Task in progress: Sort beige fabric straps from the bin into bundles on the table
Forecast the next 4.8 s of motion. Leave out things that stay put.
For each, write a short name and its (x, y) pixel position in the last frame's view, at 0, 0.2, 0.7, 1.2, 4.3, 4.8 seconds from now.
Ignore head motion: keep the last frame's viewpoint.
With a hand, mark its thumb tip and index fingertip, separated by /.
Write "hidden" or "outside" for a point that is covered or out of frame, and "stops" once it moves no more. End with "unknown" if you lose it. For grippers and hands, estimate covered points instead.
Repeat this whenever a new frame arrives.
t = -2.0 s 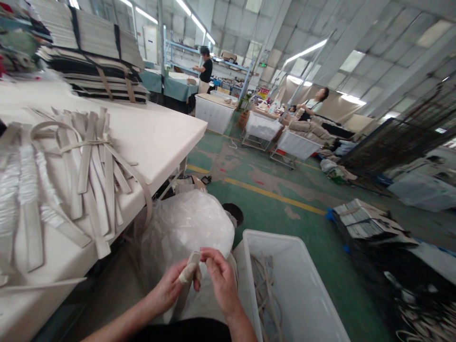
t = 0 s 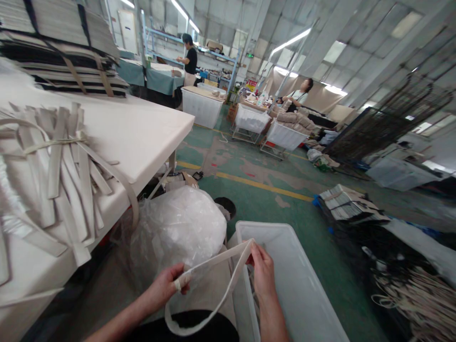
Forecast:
beige fabric strap: (232, 271) (236, 272) (277, 251) (264, 263) hidden hidden
bunch of beige fabric straps: hidden hidden hidden hidden (95, 202) (105, 217)
left hand: (194, 276)/(187, 286) (190, 271)/(188, 283) (186, 282)/(182, 288) (181, 285)/(177, 290) (59, 179)/(60, 167) (73, 197)/(73, 179)
right hand: (252, 244)/(245, 242) (261, 248)/(253, 252) (300, 243)/(294, 243) (278, 253)/(277, 252) unknown

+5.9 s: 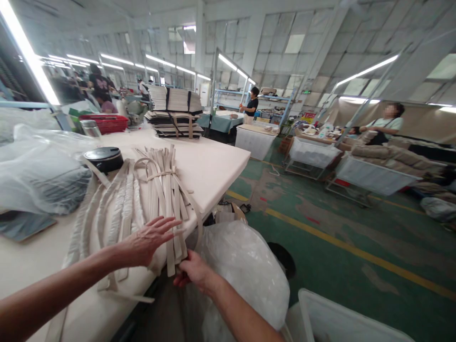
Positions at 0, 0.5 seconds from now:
left hand: (150, 251)/(181, 232) (172, 252)/(185, 235)
right hand: (175, 269)/(171, 259) (182, 261)/(170, 254)

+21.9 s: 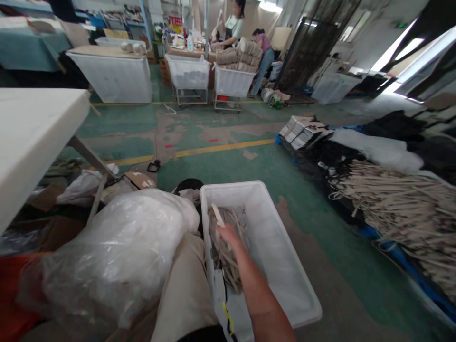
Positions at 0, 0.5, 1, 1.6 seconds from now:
beige fabric strap: hidden (265, 235) (183, 251) (69, 250)

